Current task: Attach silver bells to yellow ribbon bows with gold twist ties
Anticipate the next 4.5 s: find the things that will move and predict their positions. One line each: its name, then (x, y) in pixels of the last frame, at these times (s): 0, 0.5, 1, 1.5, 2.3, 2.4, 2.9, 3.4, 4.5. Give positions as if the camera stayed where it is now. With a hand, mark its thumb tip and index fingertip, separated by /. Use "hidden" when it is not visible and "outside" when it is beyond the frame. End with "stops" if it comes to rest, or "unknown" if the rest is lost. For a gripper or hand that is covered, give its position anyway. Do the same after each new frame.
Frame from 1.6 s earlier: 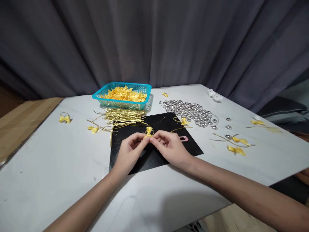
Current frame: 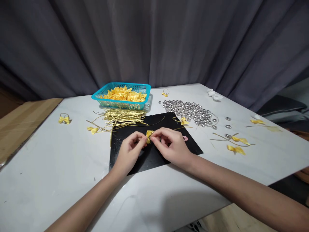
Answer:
yellow ribbon bow with gold twist tie: (149, 136) (154, 141) (151, 140) (149, 143) (148, 134) (149, 134) (149, 133) (149, 133) (151, 147)
left hand: (148, 137)/(147, 143) (153, 143)/(152, 148) (152, 140)/(150, 146) (154, 145)/(153, 147) (153, 139)/(150, 138) (153, 139)/(151, 137) (152, 137)/(150, 139) (150, 136)/(150, 139) (157, 149)/(154, 153)

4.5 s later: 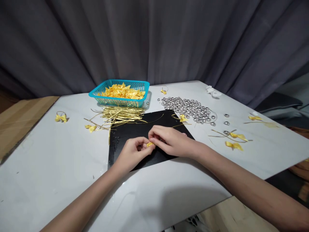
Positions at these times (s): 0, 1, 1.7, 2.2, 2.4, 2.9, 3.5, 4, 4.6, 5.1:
yellow ribbon bow with gold twist tie: (150, 144) (146, 131) (146, 131) (146, 131) (147, 132) (149, 141) (151, 145) (149, 142) (148, 134) (148, 137)
left hand: (156, 146)/(153, 150) (151, 135)/(147, 136) (149, 134)/(148, 136) (150, 134)/(148, 137) (152, 136)/(150, 140) (154, 142)/(153, 148) (156, 145)/(154, 151) (155, 142)/(153, 147) (152, 137)/(151, 142) (152, 138)/(152, 142)

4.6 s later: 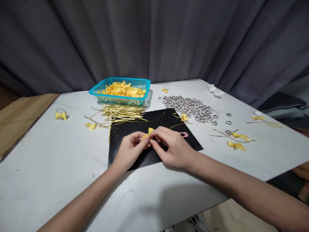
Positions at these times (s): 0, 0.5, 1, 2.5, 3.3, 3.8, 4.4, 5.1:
yellow ribbon bow with gold twist tie: (149, 133) (148, 136) (148, 133) (148, 132) (146, 128) (144, 127) (145, 129) (151, 132)
left hand: (153, 136)/(151, 141) (152, 137)/(152, 141) (152, 135)/(150, 138) (150, 135)/(151, 138) (147, 129)/(145, 135) (143, 128)/(142, 133) (144, 127)/(143, 135) (151, 132)/(148, 138)
right hand: (152, 141)/(150, 142) (154, 135)/(150, 138) (153, 137)/(149, 140) (154, 134)/(150, 134) (153, 125)/(153, 129) (152, 137)/(147, 136) (150, 130)/(149, 131) (158, 123)/(156, 120)

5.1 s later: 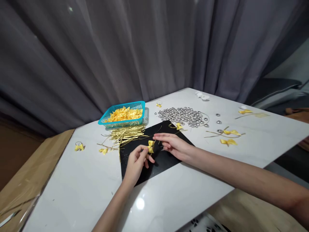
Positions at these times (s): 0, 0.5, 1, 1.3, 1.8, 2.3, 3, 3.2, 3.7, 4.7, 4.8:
yellow ribbon bow with gold twist tie: (151, 146) (148, 145) (148, 145) (148, 145) (150, 143) (147, 141) (149, 143) (148, 142) (151, 144) (149, 145) (148, 145)
right hand: (155, 138)/(153, 135) (152, 141)/(151, 140) (149, 147)/(149, 153) (147, 149)/(149, 154) (149, 151)/(151, 155) (152, 145)/(151, 152) (152, 149)/(153, 151) (153, 147)/(154, 147) (152, 145)/(153, 148) (153, 146)/(154, 148) (153, 148)/(153, 151)

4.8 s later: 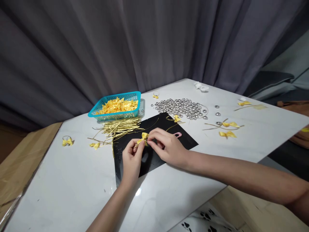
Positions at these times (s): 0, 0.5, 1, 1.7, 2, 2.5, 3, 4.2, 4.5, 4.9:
left hand: (146, 140)/(145, 145) (144, 140)/(145, 141) (142, 141)/(141, 150) (144, 141)/(143, 150) (145, 140)/(145, 144) (143, 141)/(143, 152) (147, 141)/(147, 145) (144, 140)/(145, 141) stops

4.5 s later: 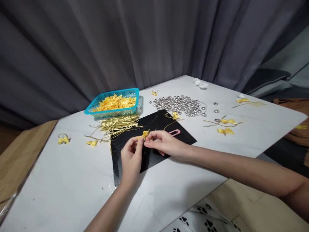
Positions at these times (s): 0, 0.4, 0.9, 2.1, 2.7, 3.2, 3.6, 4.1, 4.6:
yellow ribbon bow with gold twist tie: (145, 135) (145, 135) (144, 135) (145, 142) (145, 143) (144, 136) stops
left hand: (144, 137)/(146, 139) (146, 138)/(146, 139) (145, 138)/(145, 140) (150, 142)/(147, 149) (149, 143)/(148, 148) (147, 138)/(146, 142) stops
right hand: (144, 142)/(148, 144) (145, 141)/(148, 141) (145, 139)/(148, 141) (147, 139)/(148, 141) (150, 142)/(149, 142) (147, 139)/(147, 140) (147, 138)/(149, 138) (146, 138)/(148, 141) (143, 140)/(147, 142)

